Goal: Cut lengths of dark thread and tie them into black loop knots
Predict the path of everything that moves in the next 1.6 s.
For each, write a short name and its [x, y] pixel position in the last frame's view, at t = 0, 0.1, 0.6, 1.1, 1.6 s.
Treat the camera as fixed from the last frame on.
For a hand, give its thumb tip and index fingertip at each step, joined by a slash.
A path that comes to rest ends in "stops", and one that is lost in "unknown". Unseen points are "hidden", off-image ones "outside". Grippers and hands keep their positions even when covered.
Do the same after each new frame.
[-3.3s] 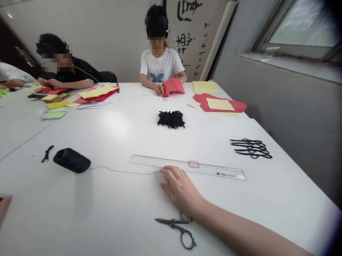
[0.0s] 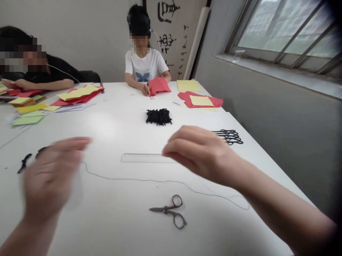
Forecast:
strand of dark thread: [187, 186] [190, 189] [203, 192] [203, 190] [200, 189]
right hand: [170, 151]/[168, 156] [156, 152]/[156, 157] [200, 130]/[202, 133] [220, 119]/[223, 122] [173, 139]/[172, 142]

